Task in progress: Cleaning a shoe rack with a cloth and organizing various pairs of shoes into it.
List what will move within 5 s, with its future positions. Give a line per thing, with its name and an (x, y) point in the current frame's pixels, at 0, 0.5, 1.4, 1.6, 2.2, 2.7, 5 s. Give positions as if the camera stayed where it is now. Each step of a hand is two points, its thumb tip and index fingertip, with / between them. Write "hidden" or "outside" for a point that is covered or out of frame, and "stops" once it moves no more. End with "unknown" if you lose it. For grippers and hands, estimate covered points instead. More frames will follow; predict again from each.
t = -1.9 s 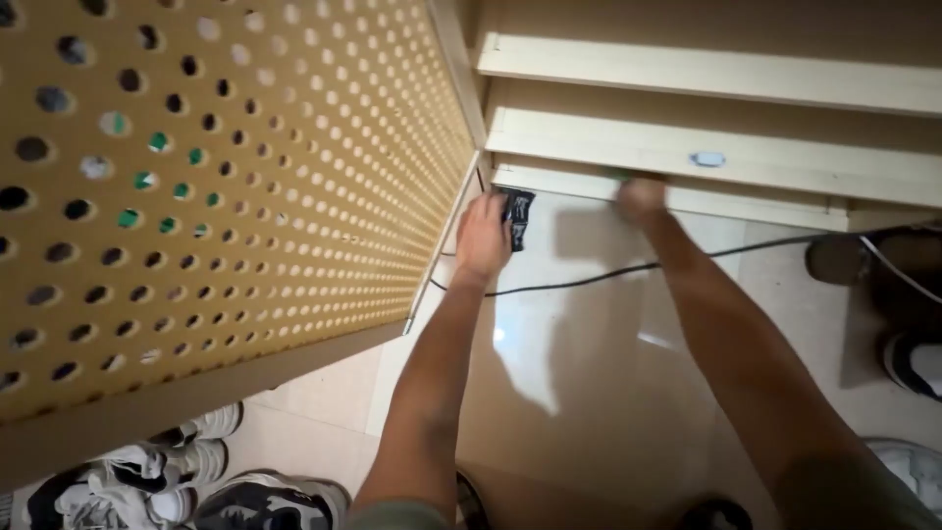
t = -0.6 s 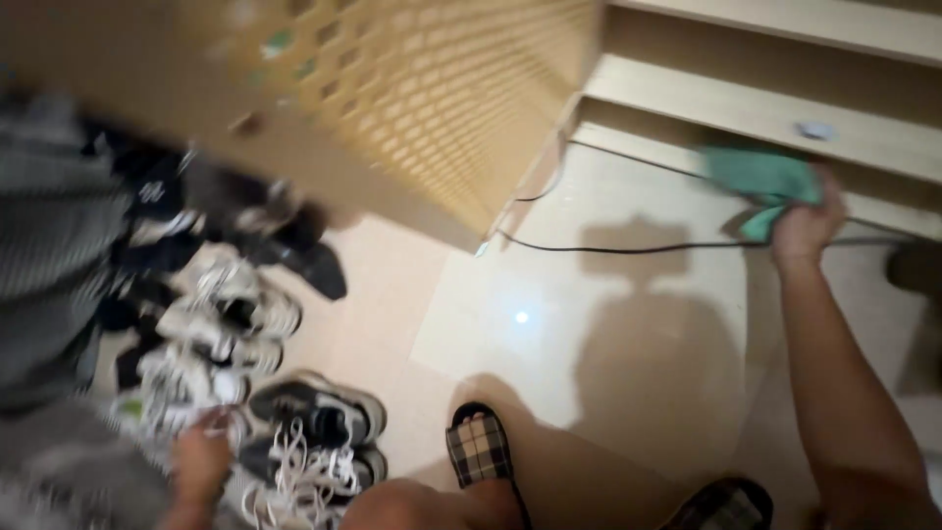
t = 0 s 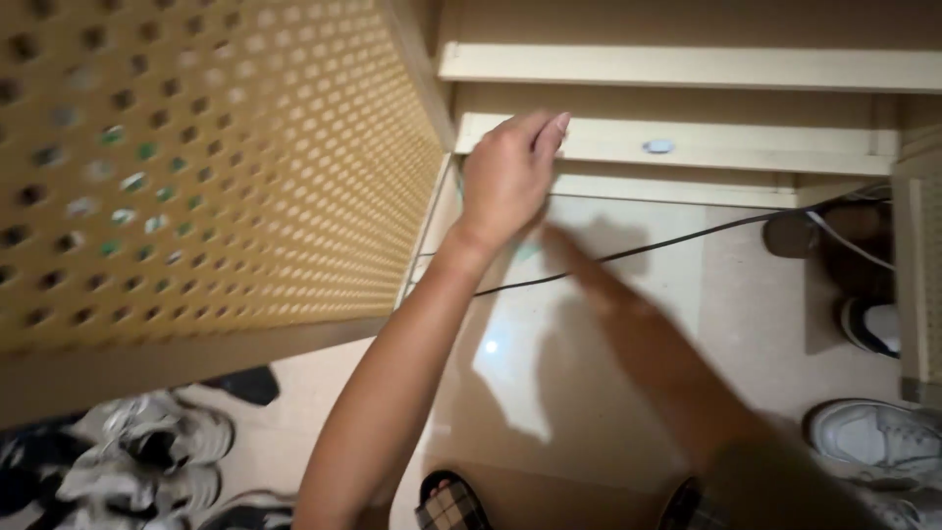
green cleaning cloth: (527, 247) (787, 137) (523, 84) (524, 186) hidden (470, 69) (626, 72)
wooden cane-weave cabinet door: (235, 184) (235, 184) (235, 184) (235, 184) outside hidden outside
left hand: (557, 123)/(562, 113) (530, 35)/(551, 5) (537, 385)/(530, 379) (481, 357)/(485, 359) unknown
right hand: (528, 215)/(519, 190) (813, 166)/(833, 137) (539, 118)/(508, 103) (550, 149)/(537, 135) unknown

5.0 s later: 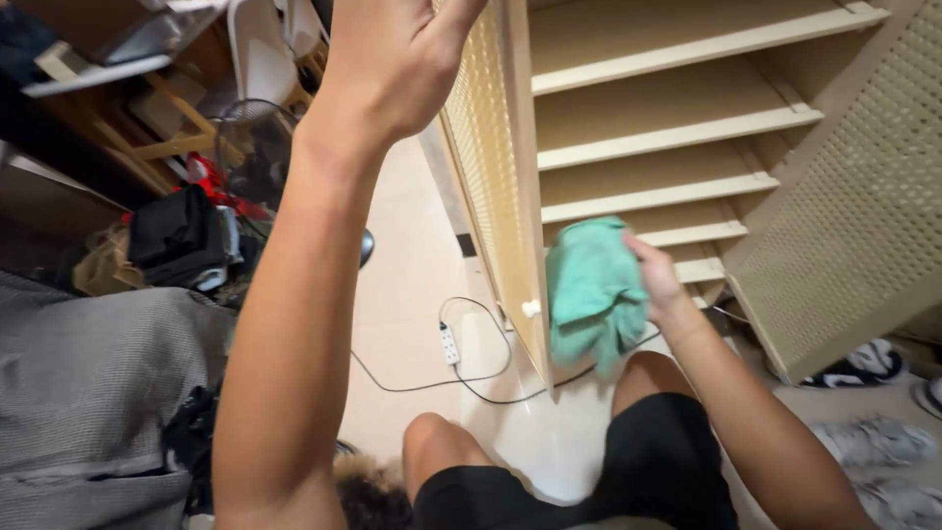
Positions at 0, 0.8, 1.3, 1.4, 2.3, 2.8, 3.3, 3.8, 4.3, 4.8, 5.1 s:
green cleaning cloth: (596, 291) (533, 389) (498, 224) (500, 213) (514, 282) (520, 307) (570, 429) (711, 268) outside outside outside
wooden cane-weave cabinet door: (497, 177) (495, 144) (503, 121) (499, 122) (535, 201) (525, 169) (544, 94) stops
wooden cane-weave cabinet door: (846, 206) (846, 206) (846, 206) (846, 206) (846, 206) (846, 206) (846, 206) outside outside outside outside
left hand: outside/(442, 3) (535, 437)/(536, 416) (507, 243)/(503, 228) (523, 222)/(506, 199) unknown
right hand: (614, 240)/(582, 243) (585, 316)/(553, 291) (576, 158)/(599, 99) (584, 152)/(601, 92) (686, 156)/(623, 129) (657, 186)/(624, 155) outside outside outside outside outside

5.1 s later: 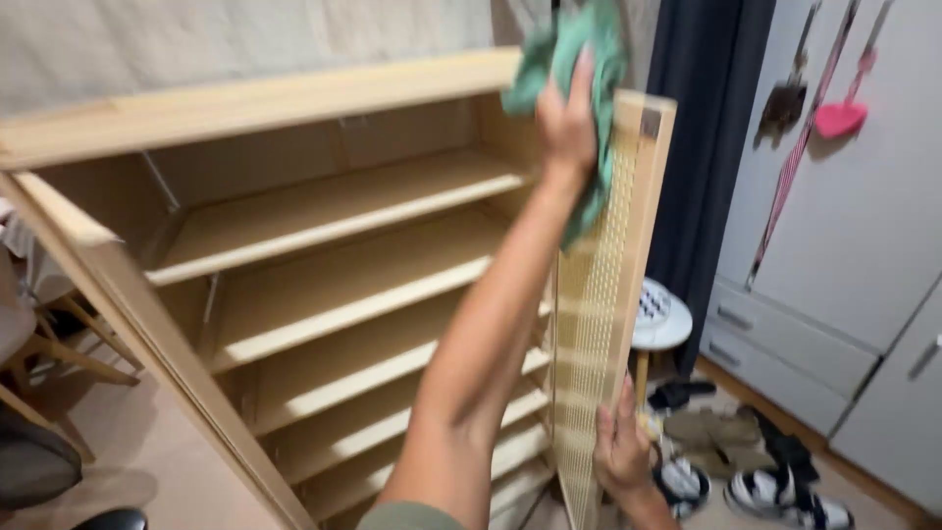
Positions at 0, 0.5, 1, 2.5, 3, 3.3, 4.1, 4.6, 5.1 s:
green cleaning cloth: (574, 81) (549, 379) (487, 268) (611, 287) (405, 95) (71, 209) (431, 106) (457, 82) (539, 89)
wooden cane-weave cabinet door: (177, 383) (177, 383) (177, 383) (177, 383) (104, 466) outside outside outside outside
wooden cane-weave cabinet door: (606, 309) (578, 314) (562, 270) (543, 163) (525, 214) stops
left hand: (580, 74)/(593, 74) (562, 410)/(572, 406) (519, 308)/(530, 314) (492, 133)/(490, 144) outside outside outside outside outside
right hand: (603, 406)/(629, 372) (580, 484)/(589, 447) outside/(569, 510) (615, 259)/(626, 241) (387, 126)/(372, 122) (20, 243)/outside (432, 98)/(428, 108) (451, 109)/(436, 104) (549, 93)/(545, 71)

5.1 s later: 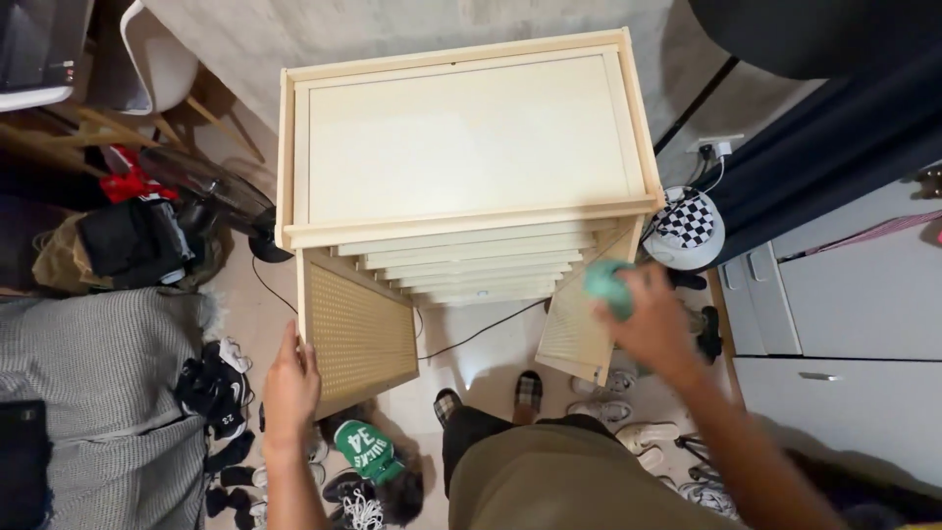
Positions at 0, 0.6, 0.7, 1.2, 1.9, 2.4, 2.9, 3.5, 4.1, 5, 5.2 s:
green cleaning cloth: (608, 287) (685, 310) (705, 313) (423, 347) (441, 247) (585, 236) (633, 514) outside outside outside (598, 514)
wooden cane-weave cabinet door: (358, 331) (335, 343) (333, 340) (362, 315) stops
wooden cane-weave cabinet door: (586, 317) (629, 297) (630, 299) (652, 303) stops
left hand: (309, 345)/(289, 320) (295, 350)/(282, 317) (291, 351)/(280, 316) (427, 358)/(427, 336) (456, 265)/(440, 243) (602, 269)/(604, 254) (604, 527)/(632, 519) (465, 408)/(458, 406) (484, 461)/(471, 466) outside (601, 511)/(619, 496)
right hand: (607, 301)/(624, 268) (699, 337)/(687, 300) (705, 340)/(699, 308) (421, 393)/(430, 353) (633, 500)/(643, 497) (610, 466)/(606, 467) (644, 523)/(654, 514) outside outside outside outside

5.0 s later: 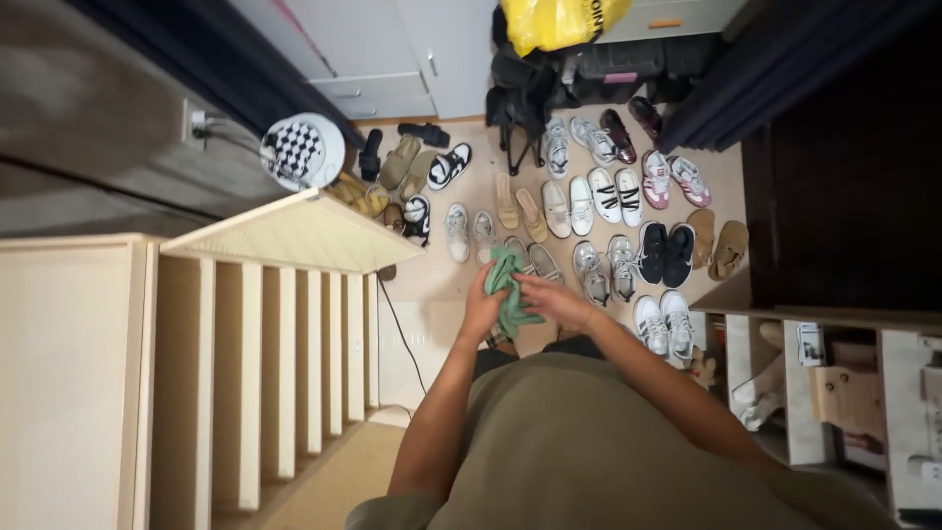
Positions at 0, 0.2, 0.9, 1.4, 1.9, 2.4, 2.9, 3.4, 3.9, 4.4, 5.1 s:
green cleaning cloth: (508, 284) (468, 335) (496, 461) (432, 513) outside outside outside outside outside outside outside
left hand: (505, 290)/(497, 259) (464, 333)/(457, 312) (474, 459)/(462, 465) (432, 520)/(412, 522) outside outside outside outside outside outside outside
right hand: (530, 286)/(520, 278) (598, 301)/(600, 305) (533, 244)/(541, 248) (432, 506)/(413, 510) outside outside outside outside outside outside outside

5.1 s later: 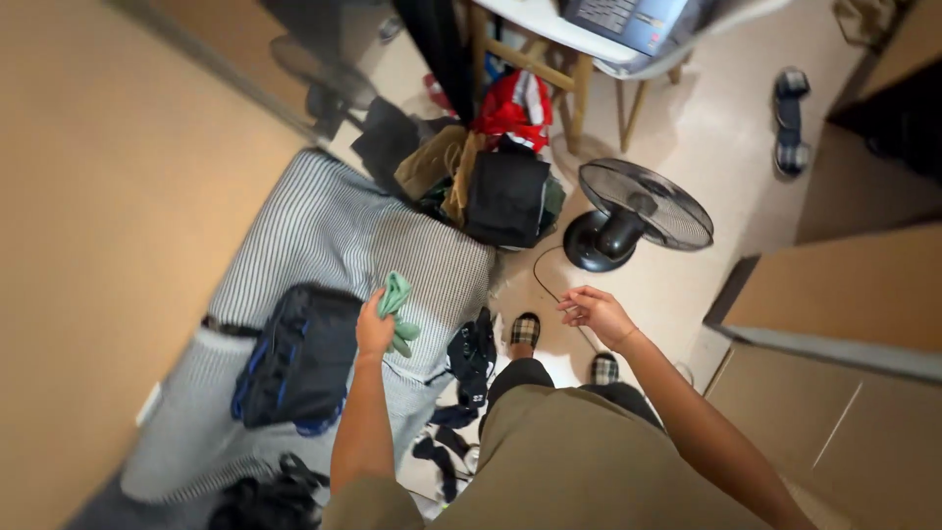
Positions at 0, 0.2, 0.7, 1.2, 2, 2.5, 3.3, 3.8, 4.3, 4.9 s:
green cleaning cloth: (396, 309) (399, 290) (635, 260) (743, 291) outside outside outside outside outside outside
left hand: (388, 313)/(384, 285) (394, 285)/(384, 267) (627, 242)/(627, 234) (722, 265)/(745, 248) (870, 522)/outside outside outside outside outside outside
right hand: (575, 293)/(564, 296) (594, 288)/(583, 288) (626, 262)/(619, 246) (771, 335)/(764, 321) outside/(785, 529) outside outside outside outside outside

